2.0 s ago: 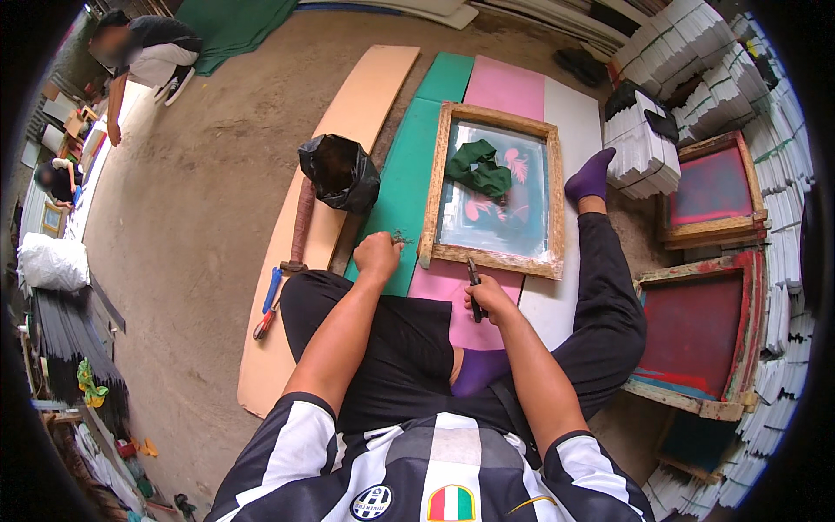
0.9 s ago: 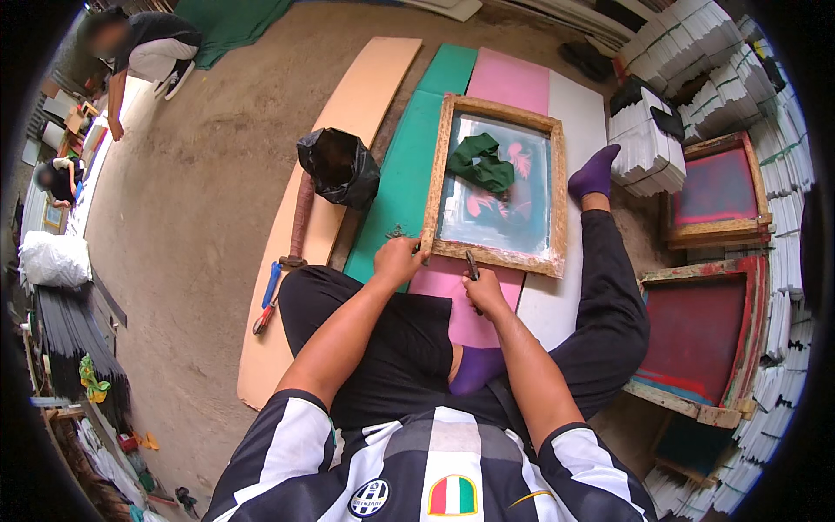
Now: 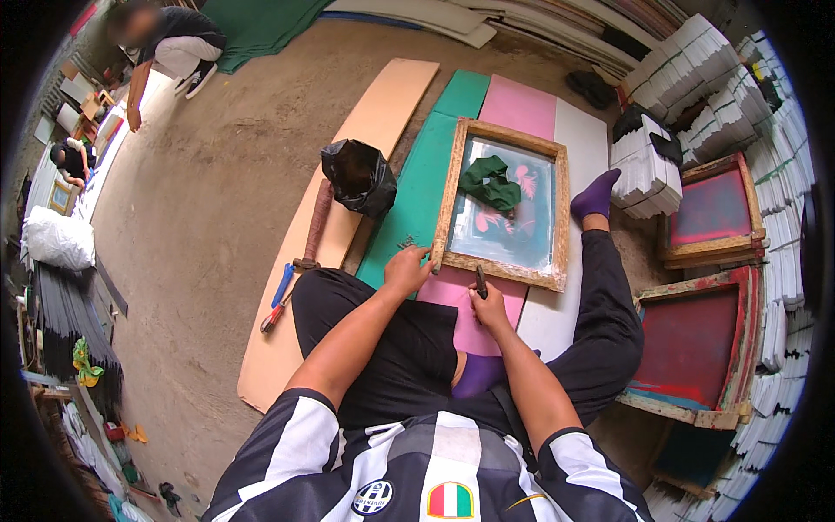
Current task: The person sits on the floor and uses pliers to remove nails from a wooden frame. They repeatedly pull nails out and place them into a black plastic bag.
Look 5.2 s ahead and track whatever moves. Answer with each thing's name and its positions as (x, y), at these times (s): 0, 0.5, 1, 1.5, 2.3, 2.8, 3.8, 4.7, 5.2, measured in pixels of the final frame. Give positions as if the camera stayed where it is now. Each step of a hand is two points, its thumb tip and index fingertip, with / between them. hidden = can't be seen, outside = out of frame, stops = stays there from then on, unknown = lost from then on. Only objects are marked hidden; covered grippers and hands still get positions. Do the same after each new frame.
black pliers: (481, 287) (449, 279) (445, 283) (482, 295) (485, 287) (474, 292) (471, 297) (467, 297) (448, 293)
left hand: (435, 264)/(430, 251) (433, 261)/(436, 253) (411, 249)/(402, 248) (437, 257)/(428, 244) (440, 262)/(433, 245) (443, 264)/(447, 249) (415, 252)/(402, 254) (433, 259)/(429, 251) (432, 265)/(434, 264)
right hand: (470, 290)/(470, 288) (440, 286)/(441, 284) (436, 278)/(433, 277) (473, 286)/(474, 293) (475, 285)/(482, 292) (464, 291)/(469, 295) (462, 290)/(463, 295) (452, 294)/(450, 295) (438, 295)/(436, 290)

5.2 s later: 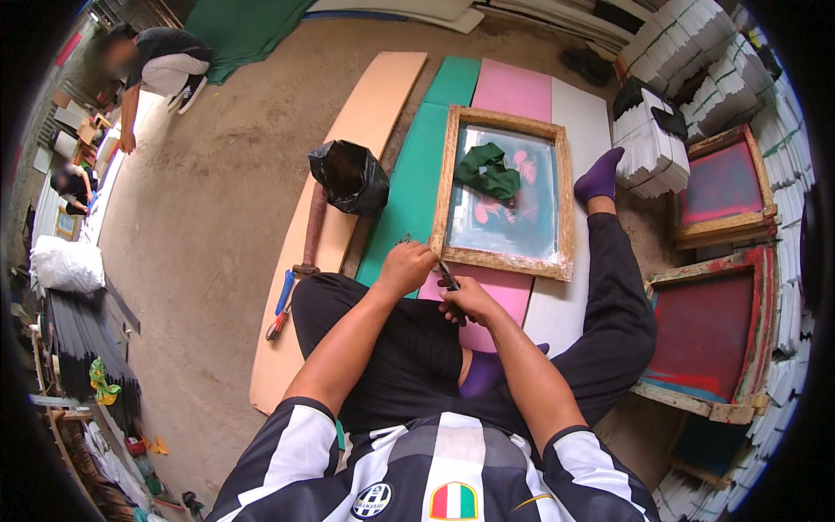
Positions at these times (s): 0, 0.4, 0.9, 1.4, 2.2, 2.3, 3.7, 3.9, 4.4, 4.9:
black pliers: (451, 288) (460, 288) (475, 292) (476, 288) (481, 281) (482, 281) (461, 288) (485, 282) stops
left hand: (431, 261)/(434, 261) (410, 246)/(406, 246) (417, 248)/(406, 245) (445, 268)/(436, 259) (449, 271)/(442, 259) (450, 271)/(442, 259) (413, 252)/(403, 248) (456, 268)/(455, 255) (456, 266)/(463, 261) (458, 265)/(460, 263)
right hand: (441, 292)/(439, 287) (449, 287)/(447, 278) (466, 287)/(464, 284) (464, 284)/(467, 288) (473, 283)/(482, 286) (474, 283)/(483, 284) (449, 288)/(448, 280) (474, 280)/(473, 270) (479, 282)/(476, 272) (476, 286)/(473, 274)

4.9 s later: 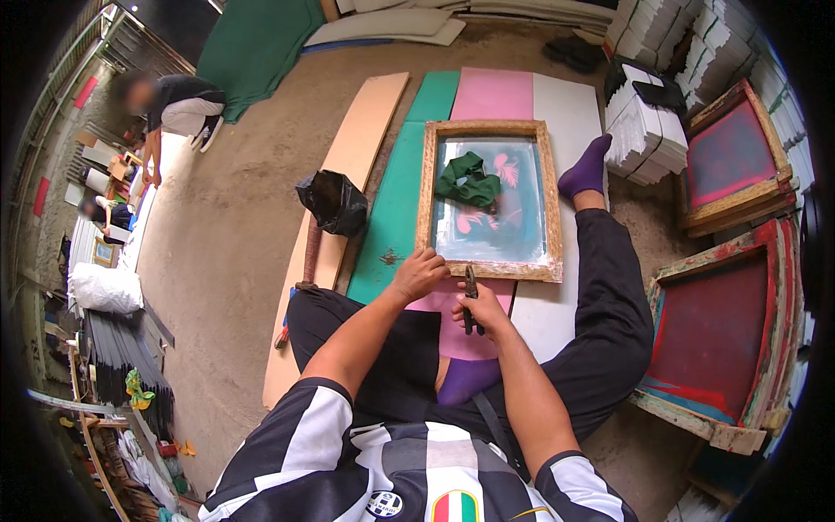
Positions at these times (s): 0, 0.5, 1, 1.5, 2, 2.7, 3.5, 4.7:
black pliers: (471, 296) (463, 298) (463, 300) (465, 295) (467, 292) (446, 300) (477, 292) (460, 291)
left hand: (442, 276)/(444, 274) (402, 259)/(398, 259) (419, 264)/(418, 260) (428, 266)/(431, 261) (427, 269)/(426, 264) (413, 268)/(411, 267) (430, 271)/(425, 268) (430, 277)/(432, 269)
right hand: (458, 296)/(459, 284) (451, 291)/(453, 296) (452, 301)/(458, 303) (460, 299)/(460, 305) (461, 295)/(471, 292) (439, 307)/(437, 298) (465, 289)/(471, 297) (452, 293)/(465, 298)

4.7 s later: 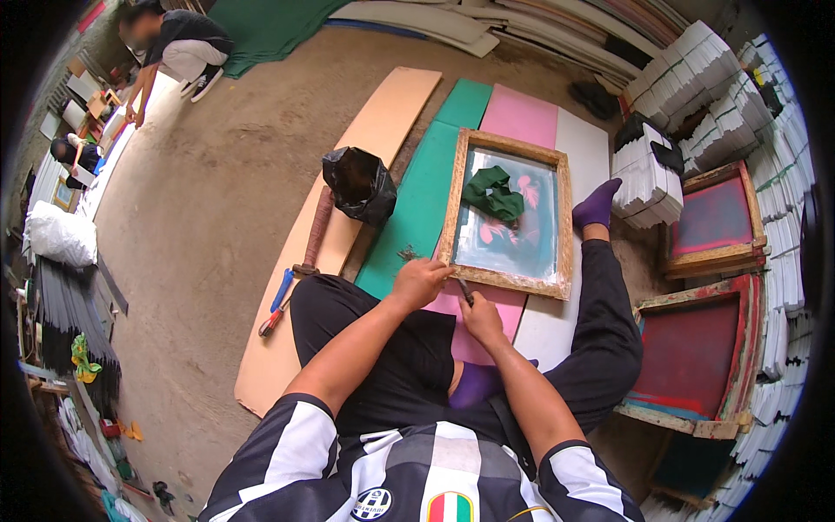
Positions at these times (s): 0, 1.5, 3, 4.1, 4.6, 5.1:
black pliers: (468, 298) (486, 298) (460, 309) (492, 301) (481, 298) (463, 305)
left hand: (447, 281)/(450, 273) (446, 279)/(434, 275) (422, 264)/(419, 265) (438, 268)/(426, 271) (437, 268)/(426, 271) (449, 285)/(454, 280)
right hand: (461, 299)/(471, 305) (473, 292)/(481, 302) (454, 303)/(449, 304) (479, 296)/(484, 307) (475, 299)/(481, 307) (457, 309)/(464, 316)

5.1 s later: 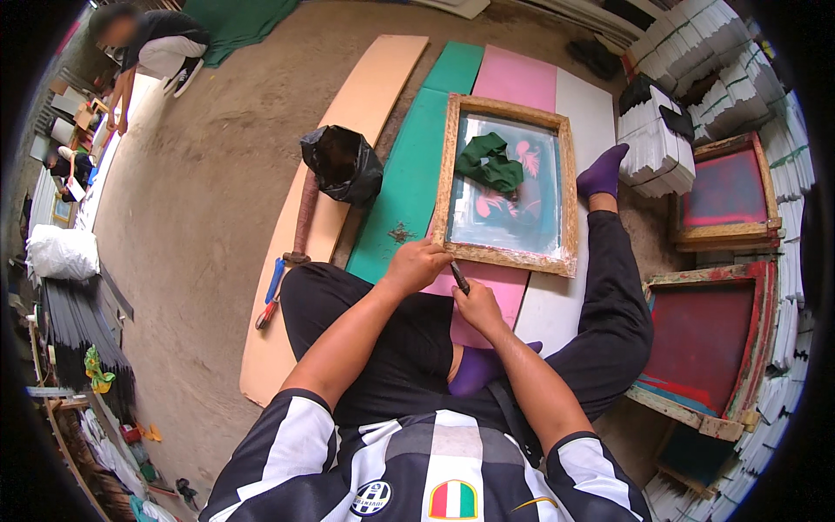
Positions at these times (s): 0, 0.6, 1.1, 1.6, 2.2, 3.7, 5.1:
black pliers: (462, 283) (481, 279) (487, 277) (497, 274) (488, 274) (483, 281) (464, 280)
left hand: (445, 264)/(450, 259) (409, 245)/(403, 246) (410, 248)/(403, 249) (410, 248)/(402, 249) (444, 252)/(430, 246) (401, 242)/(395, 244) (442, 259)/(445, 251)
right hand: (455, 287)/(464, 294) (472, 271)/(476, 279) (478, 266)/(482, 277) (485, 264)/(493, 276) (477, 273)/(485, 282) (475, 272)/(476, 279) (458, 284)/(466, 293)

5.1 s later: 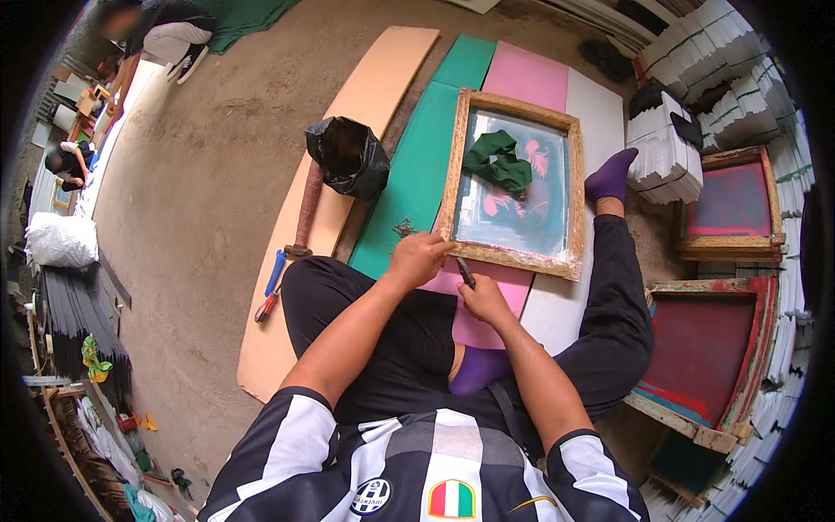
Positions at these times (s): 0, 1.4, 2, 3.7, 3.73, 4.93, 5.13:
black pliers: (467, 278) (475, 270) (466, 277) (475, 272) (474, 272) (480, 280) (484, 279)
left hand: (447, 256)/(451, 249) (442, 246)/(436, 246) (445, 261)/(447, 254) (442, 254)/(433, 252) (442, 254)/(433, 252) (416, 238)/(413, 236) (413, 235)/(403, 237)
right hand: (461, 282)/(469, 291) (472, 276)/(479, 276) (461, 283)/(469, 282) (471, 279)/(483, 283) stops

